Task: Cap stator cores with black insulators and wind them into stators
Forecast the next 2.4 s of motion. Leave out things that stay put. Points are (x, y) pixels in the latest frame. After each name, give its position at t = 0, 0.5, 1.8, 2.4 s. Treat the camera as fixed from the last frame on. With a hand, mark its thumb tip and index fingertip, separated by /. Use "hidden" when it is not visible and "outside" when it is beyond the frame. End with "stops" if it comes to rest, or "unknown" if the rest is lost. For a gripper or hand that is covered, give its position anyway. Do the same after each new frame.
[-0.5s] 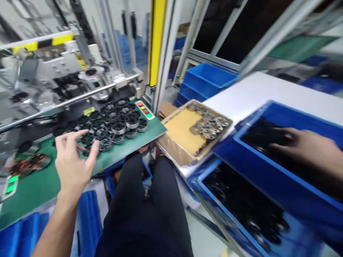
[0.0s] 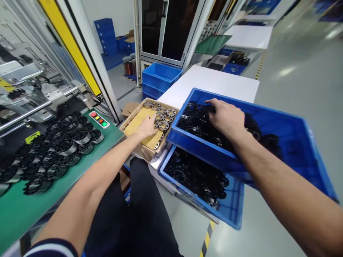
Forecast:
black plastic insulator cap: hidden (210, 106) (86, 205) (92, 202)
left hand: (159, 129)/(157, 117) (159, 119)/(158, 121) unknown
right hand: (210, 111)/(204, 102) (208, 111)/(205, 104) (85, 226)/(82, 193) (93, 223)/(87, 193)

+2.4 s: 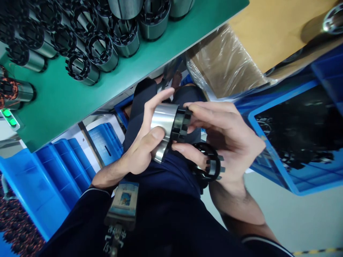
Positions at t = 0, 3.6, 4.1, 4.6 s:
right hand: (169, 145)/(194, 106) (155, 155)/(162, 136) (258, 126)/(244, 116) (318, 120)/(321, 107)

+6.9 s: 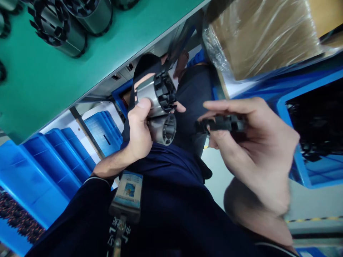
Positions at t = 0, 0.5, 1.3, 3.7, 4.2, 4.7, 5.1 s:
pair of steel stator cores: (156, 111) (162, 106) (166, 109) (35, 51) (15, 29) hidden hidden
black plastic insulator cap: (166, 91) (170, 84) (176, 87) hidden hidden hidden hidden
black plastic insulator cap: (221, 126) (179, 125) (183, 132) hidden hidden hidden hidden
left hand: (145, 86)/(170, 112) (151, 75)/(175, 90) (158, 75)/(178, 99) (52, 68)/(40, 42) (34, 51)/(17, 24) unknown
right hand: (203, 124)/(203, 102) (176, 142)/(190, 118) (172, 147)/(201, 119) unknown

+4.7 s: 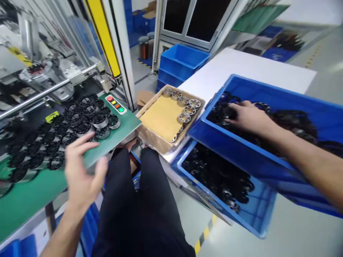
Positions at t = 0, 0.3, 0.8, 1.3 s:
pair of steel stator cores: (186, 115) (186, 115) (177, 109) (119, 186)
black plastic insulator cap: hidden hidden (243, 99) (150, 196)
right hand: (223, 115)/(224, 113) (232, 107)/(236, 104) (234, 103)/(242, 87) (135, 216)/(149, 182)

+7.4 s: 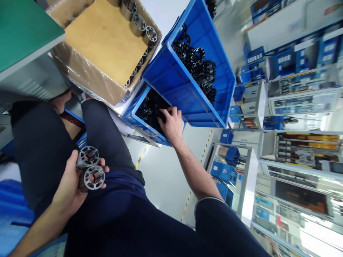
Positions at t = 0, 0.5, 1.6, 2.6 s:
pair of steel stator cores: (91, 168) (85, 171) (33, 182) (35, 186)
black plastic insulator cap: hidden (162, 119) (52, 172) (46, 184)
black plastic insulator cap: hidden hidden (77, 157) (65, 186)
left hand: (81, 152)/(97, 157) (73, 155)/(89, 161) (44, 190)/(53, 153) (19, 212)/(54, 154)
right hand: (160, 118)/(160, 111) (162, 120)/(158, 114) (86, 161)/(58, 173) (46, 212)/(30, 167)

